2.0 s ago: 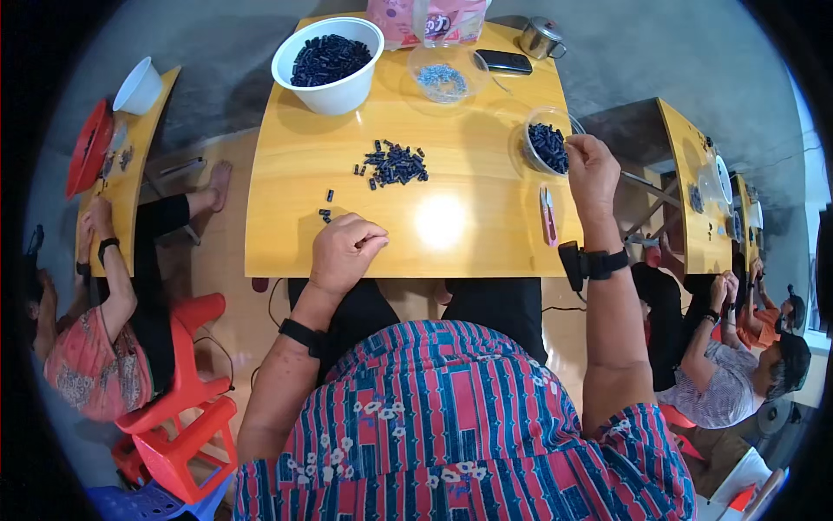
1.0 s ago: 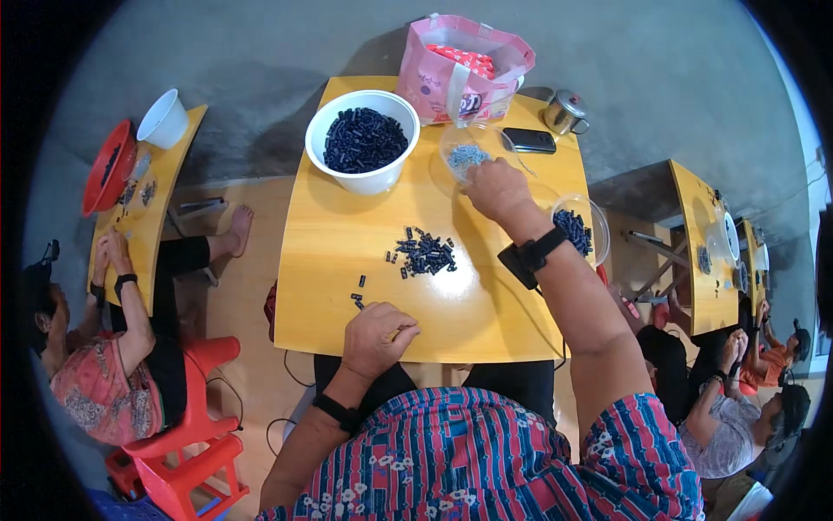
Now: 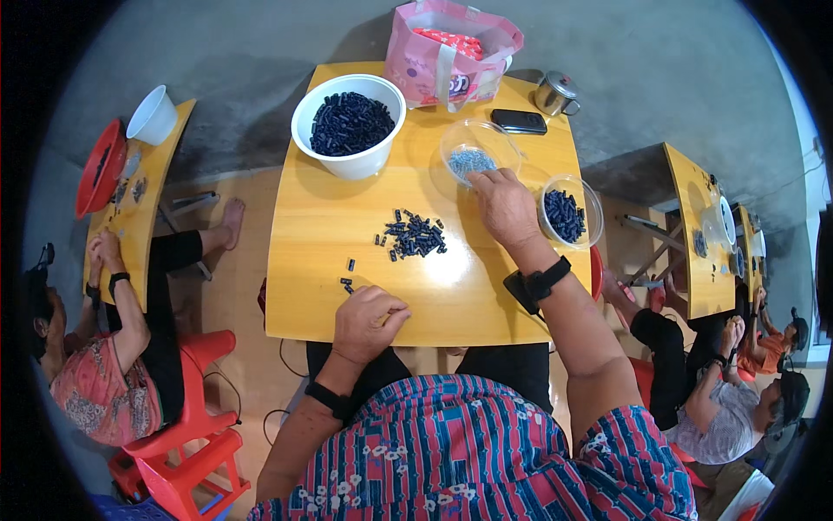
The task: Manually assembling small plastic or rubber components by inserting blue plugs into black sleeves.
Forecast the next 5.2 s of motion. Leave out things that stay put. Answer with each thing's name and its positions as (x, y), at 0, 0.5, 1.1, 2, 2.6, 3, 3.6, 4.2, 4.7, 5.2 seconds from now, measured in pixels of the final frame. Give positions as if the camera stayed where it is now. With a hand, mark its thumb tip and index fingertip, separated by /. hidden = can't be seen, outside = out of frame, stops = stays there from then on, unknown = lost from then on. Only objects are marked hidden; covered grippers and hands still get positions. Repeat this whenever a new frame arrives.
clear plastic bowl: (479, 154) (478, 156) (477, 192) (485, 203) (485, 206) (493, 207) (503, 205) (480, 191) (464, 179) (474, 171)
bunch of small blue plugs: (471, 163) (469, 165) (464, 194) (469, 199) (473, 206) (482, 207) (507, 232) stops
left hand: (406, 312)/(401, 310) (407, 311)/(403, 310) (452, 220)/(436, 200) (475, 229)/(453, 199) (474, 231)/(444, 190) (479, 228)/(456, 189) (496, 232)/(467, 194) (476, 213)/(442, 186) (462, 203)/(430, 183) (449, 189)/(446, 191)
right hand: (482, 192)/(474, 174) (497, 171)/(521, 163) (498, 215)/(503, 195) (569, 224)/(563, 239) (568, 228)/(551, 221) (565, 231)/(551, 219) (562, 232)/(551, 219) stops

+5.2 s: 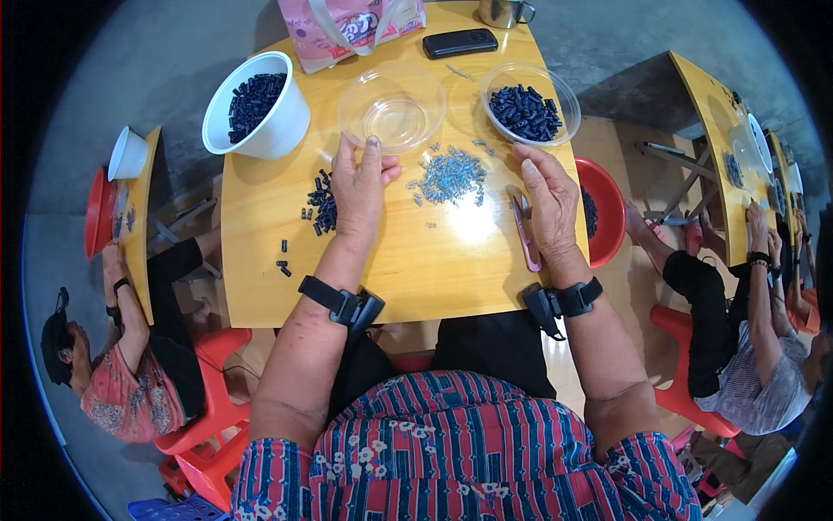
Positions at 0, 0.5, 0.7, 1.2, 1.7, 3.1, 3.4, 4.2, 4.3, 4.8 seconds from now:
clear plastic bowl: (392, 109) (422, 97) stops
small black sleeve: (286, 271) (286, 271) (286, 271) (286, 271) (286, 271) (286, 271) (286, 271) (309, 269) (312, 269) (328, 267)
left hand: (372, 138)/(377, 140) (428, 184)/(413, 154) (431, 193)/(424, 156) (417, 187)/(423, 145) (424, 249)/(422, 188) (352, 296)/(351, 289) (315, 287)/(304, 282) (301, 271)/(295, 263) (302, 273)/(296, 266) (339, 267)/(335, 260)
right hand: (526, 164)/(518, 149) (554, 157)/(523, 147) (540, 160)/(515, 152) (542, 157)/(505, 144) (525, 214)/(533, 180) (438, 253)/(429, 244) (379, 261)/(374, 253) (379, 266)/(373, 262) (378, 265)/(373, 262) (381, 205)/(377, 198)

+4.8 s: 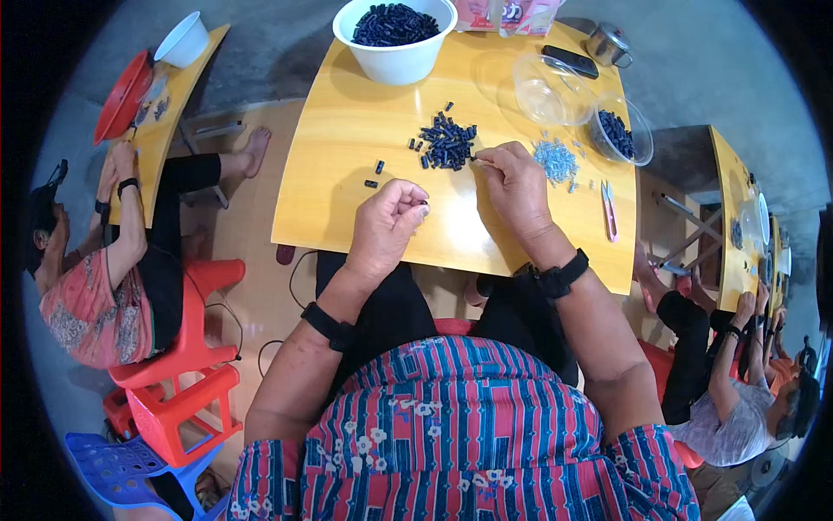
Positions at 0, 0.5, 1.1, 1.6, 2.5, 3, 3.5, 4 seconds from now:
small black sleeve: (424, 204) (428, 210) (439, 227) (458, 251) (459, 255) (464, 253) stops
small black sleeve: hidden hidden (475, 206) (475, 229) (465, 239) hidden hidden hidden
left hand: (423, 212)/(421, 203) (428, 218)/(430, 206) (438, 234)/(441, 219) (455, 250)/(451, 231) (457, 255)/(448, 231) (458, 254)/(451, 230) (454, 253)/(458, 240) (458, 254)/(462, 240)
right hand: (485, 167)/(482, 159) (478, 175)/(484, 173) (482, 202)/(470, 192) (482, 230)/(469, 214) (473, 240)/(459, 228) (476, 237)/(466, 226) (549, 216)/(537, 216) (542, 215)/(539, 207)

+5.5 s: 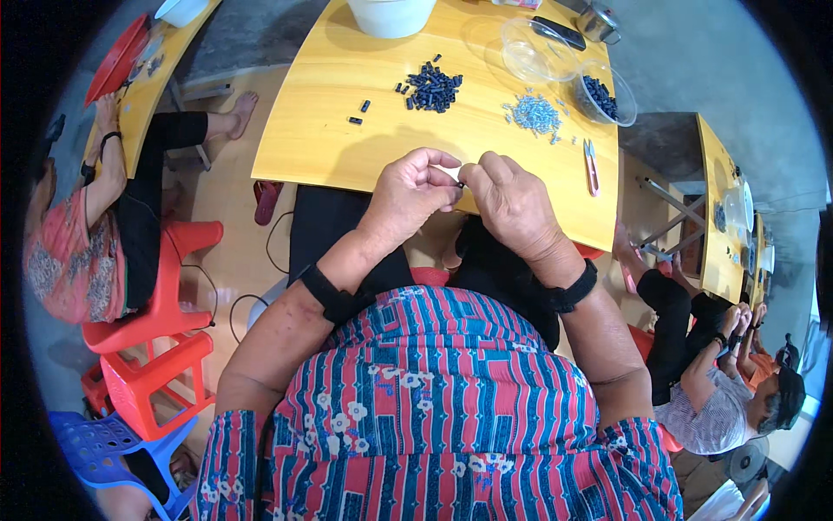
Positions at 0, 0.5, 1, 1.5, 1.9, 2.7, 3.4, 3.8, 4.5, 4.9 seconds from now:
small black sleeve: hidden hidden hidden (475, 172) (467, 177) (464, 178) (463, 175) (463, 173) (452, 176) (453, 172)
left hand: (458, 189)/(457, 167) (445, 183)/(444, 163) (448, 193)/(448, 177) (461, 191)/(458, 175) (458, 191)/(443, 177) (453, 188)/(429, 158) (453, 188)/(433, 158) (454, 186)/(433, 155) (444, 185)/(426, 158) (442, 182)/(430, 166)
right hand: (475, 186)/(473, 178) (475, 181)/(466, 169) (491, 173)/(481, 158) (484, 165)/(473, 134) (474, 168)/(462, 135) (473, 172)/(463, 137) (466, 177)/(455, 143) (465, 185)/(460, 140) (460, 188)/(450, 170) (446, 197)/(448, 167)

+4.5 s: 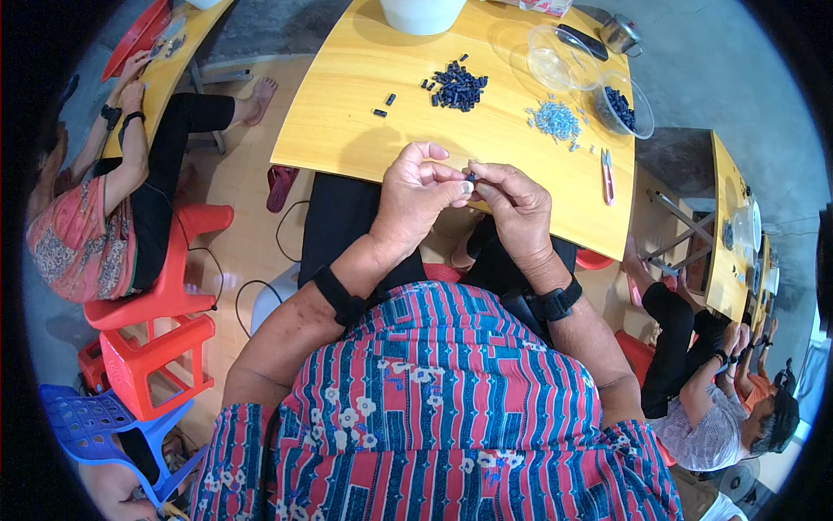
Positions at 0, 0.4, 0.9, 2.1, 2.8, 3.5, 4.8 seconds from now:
small black sleeve: (470, 180) (470, 176) (469, 167) (468, 172) (632, 116) hidden hidden
small black sleeve: (472, 175) (474, 171) (470, 163) (466, 165) (635, 113) hidden hidden
small black sleeve: (380, 113) (380, 113) (380, 113) (380, 113) (380, 113) (380, 113) (485, 164)
left hand: (465, 184)/(448, 156) (462, 180)/(452, 163) (465, 171)/(463, 155) (479, 184)/(475, 165) (437, 184)/(451, 163) (422, 185)/(422, 186) (469, 172)/(475, 160)
right hand: (479, 187)/(471, 169) (465, 195)/(469, 166) (467, 182)/(472, 159) (470, 178)/(467, 160) (629, 119)/(635, 107) (409, 122)/(401, 112) (487, 169)/(475, 170)

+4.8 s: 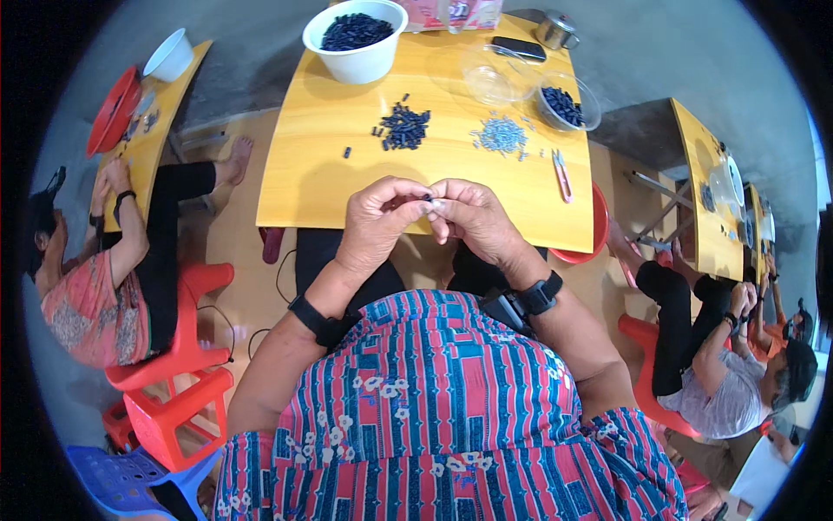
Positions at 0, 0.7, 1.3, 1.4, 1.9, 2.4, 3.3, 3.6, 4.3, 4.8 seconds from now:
small black sleeve: (428, 198) (417, 197) (416, 197) (415, 198) (426, 196) (421, 200) (410, 193) (407, 194) (401, 197) (400, 198)
tiny blue plug: (541, 152) (530, 158) (520, 163) (519, 164) (443, 188) (425, 200) hidden hidden hidden hidden
left hand: (422, 205)/(424, 194) (414, 205)/(412, 200) (415, 205)/(413, 200) (416, 206)/(413, 200) (428, 204)/(429, 197) (426, 206)/(429, 202) (413, 198)/(416, 195) (416, 202)/(417, 198) (408, 206)/(405, 201) (406, 206)/(405, 203)
right hand: (435, 200)/(426, 203) (537, 162)/(533, 157) (530, 168)/(533, 164) (523, 169)/(525, 165) (451, 186)/(449, 188) (442, 200)/(437, 191) (428, 197)/(420, 190) (430, 199)/(420, 191) (433, 157)/(433, 151) (433, 161)/(434, 156)

